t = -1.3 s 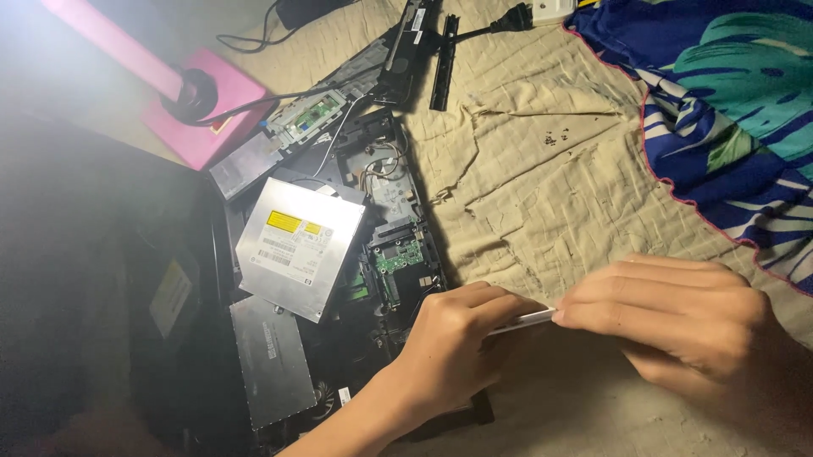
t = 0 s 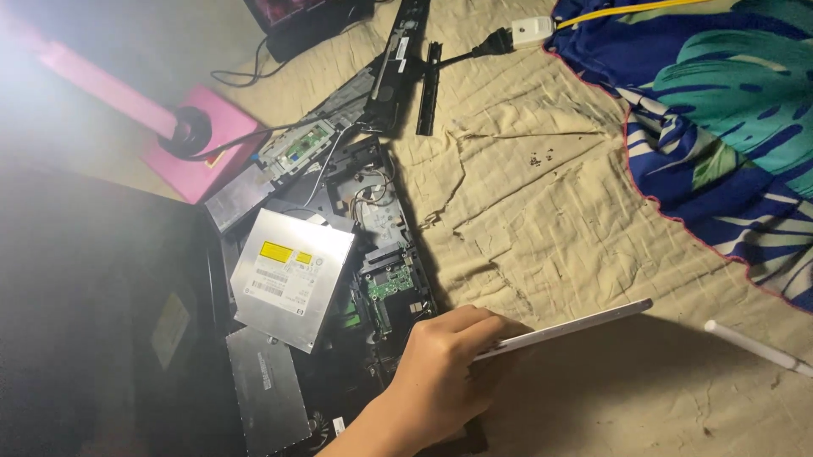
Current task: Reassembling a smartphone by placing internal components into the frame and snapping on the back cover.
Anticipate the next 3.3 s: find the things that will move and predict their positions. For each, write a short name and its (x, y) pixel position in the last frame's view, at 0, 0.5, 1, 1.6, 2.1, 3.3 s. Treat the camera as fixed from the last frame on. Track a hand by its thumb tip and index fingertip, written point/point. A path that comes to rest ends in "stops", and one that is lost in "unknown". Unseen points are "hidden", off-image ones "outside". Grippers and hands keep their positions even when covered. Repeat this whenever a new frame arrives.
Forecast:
white smartphone body: (565, 329) (568, 327) (566, 317) (529, 317) (528, 286) (486, 302)
left hand: (505, 357)/(528, 338) (513, 354)/(528, 336) (511, 346)/(524, 329) (510, 335)/(506, 327) (475, 313)/(461, 294) (413, 291)/(404, 239)

